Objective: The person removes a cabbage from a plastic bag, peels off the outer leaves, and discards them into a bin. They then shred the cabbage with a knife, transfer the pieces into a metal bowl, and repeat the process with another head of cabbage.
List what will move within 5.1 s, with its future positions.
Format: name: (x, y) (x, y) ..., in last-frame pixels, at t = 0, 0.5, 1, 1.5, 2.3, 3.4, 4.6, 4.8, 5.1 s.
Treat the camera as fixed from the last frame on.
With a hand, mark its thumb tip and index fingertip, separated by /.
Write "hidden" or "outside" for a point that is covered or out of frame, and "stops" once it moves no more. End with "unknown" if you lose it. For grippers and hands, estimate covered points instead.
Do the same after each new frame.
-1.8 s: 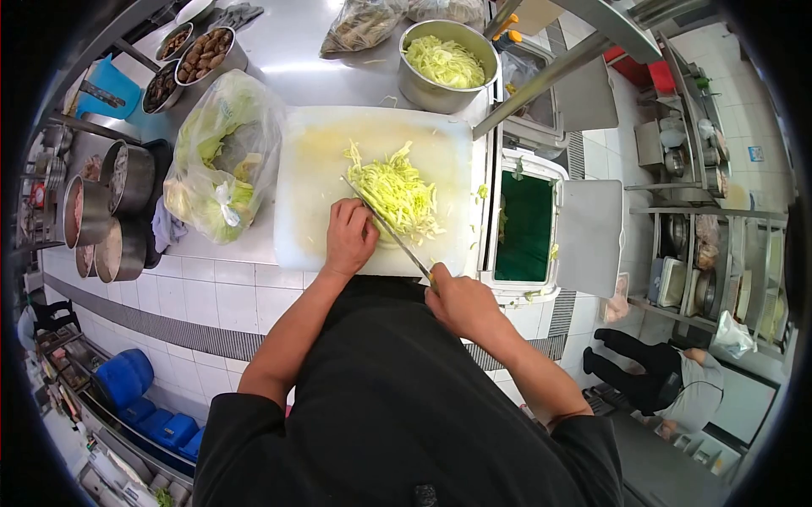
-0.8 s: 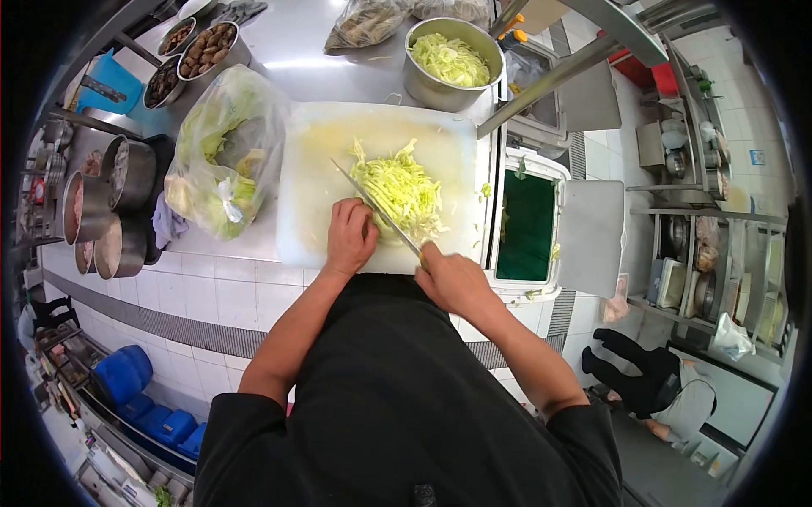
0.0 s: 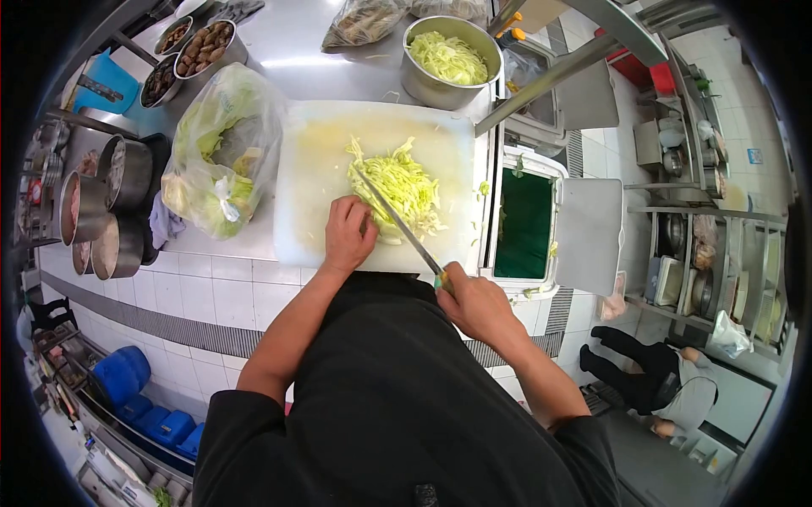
long knife with yellow handle: (406, 231) (409, 251) (378, 209) (377, 208) (386, 227) (370, 221) (489, 248) (488, 246) (496, 236)
pile of shredded cabbage: (398, 190) (398, 190) (398, 190) (398, 190) (398, 190) (398, 190) (421, 203) (419, 196) (429, 130)
left hand: (366, 219)/(367, 209) (373, 226)/(372, 212) (371, 229)/(374, 216) (373, 227)/(375, 217) (371, 228)/(371, 219) (367, 237)/(368, 229) (386, 213)/(432, 192) (392, 206)/(418, 177) (419, 156)/(427, 120)
right hand: (440, 292)/(452, 281) (440, 307)/(452, 295) (409, 255)/(420, 243) (406, 252)/(418, 242) (421, 276)/(432, 264) (404, 261)/(414, 251) (482, 290)/(488, 285) (481, 290)/(488, 284) (489, 283)/(494, 278)

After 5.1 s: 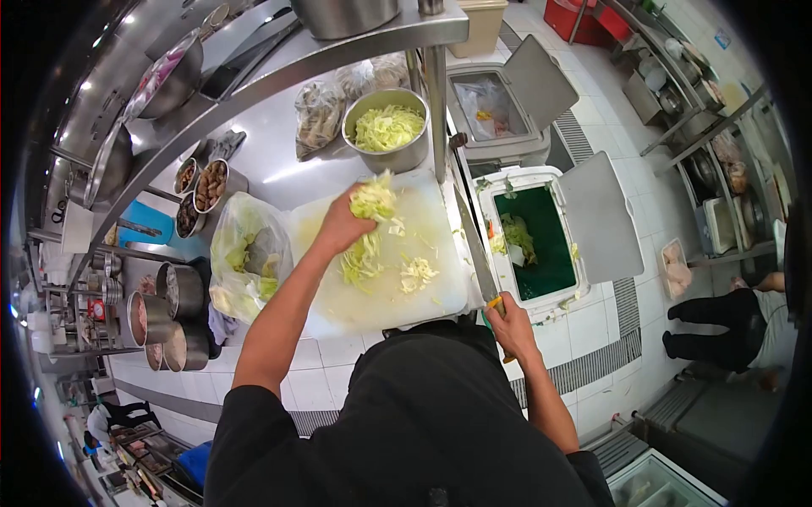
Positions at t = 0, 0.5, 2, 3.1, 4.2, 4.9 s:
long knife with yellow handle: (481, 264) (503, 271) (449, 280) (410, 229) (424, 245) (429, 242)
pile of shredded cabbage: (373, 200) (369, 85) (388, 123) stops
left hand: (375, 223)/(374, 192) (377, 82)/(367, 69) (394, 267)/(386, 246) (345, 78)/(352, 80) (230, 264)/(215, 249) (233, 250)/(228, 240)
right hand: (487, 308)/(496, 303) (505, 313)/(513, 308) (463, 318)/(464, 318) (422, 271)/(431, 266) (436, 281)/(449, 268) (437, 280)/(451, 270)

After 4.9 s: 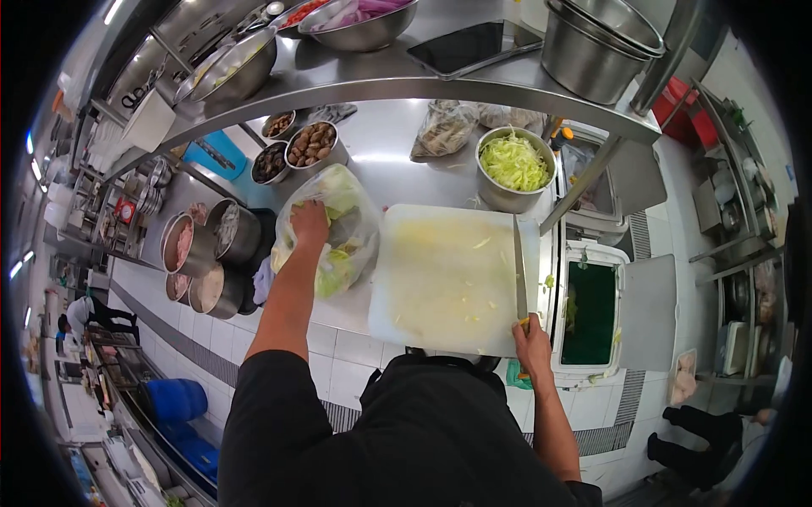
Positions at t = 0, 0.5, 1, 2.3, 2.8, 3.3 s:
long knife with yellow handle: (520, 286) (520, 284) (514, 311) (541, 312) (516, 295) (509, 282)
head of cabbage: (325, 207) (328, 217) (452, 287) (439, 286) (456, 296) (437, 301)
left hand: (316, 218)/(314, 206) (323, 222)/(320, 192) (443, 278)/(436, 273) (423, 278)/(427, 261) (459, 297)/(458, 272) (472, 304)/(468, 287)
right hand: (516, 324)/(528, 318) (518, 324)/(527, 318) (517, 350)/(526, 344) (536, 344)/(544, 342) (521, 341)/(532, 325) (437, 324)/(438, 301)

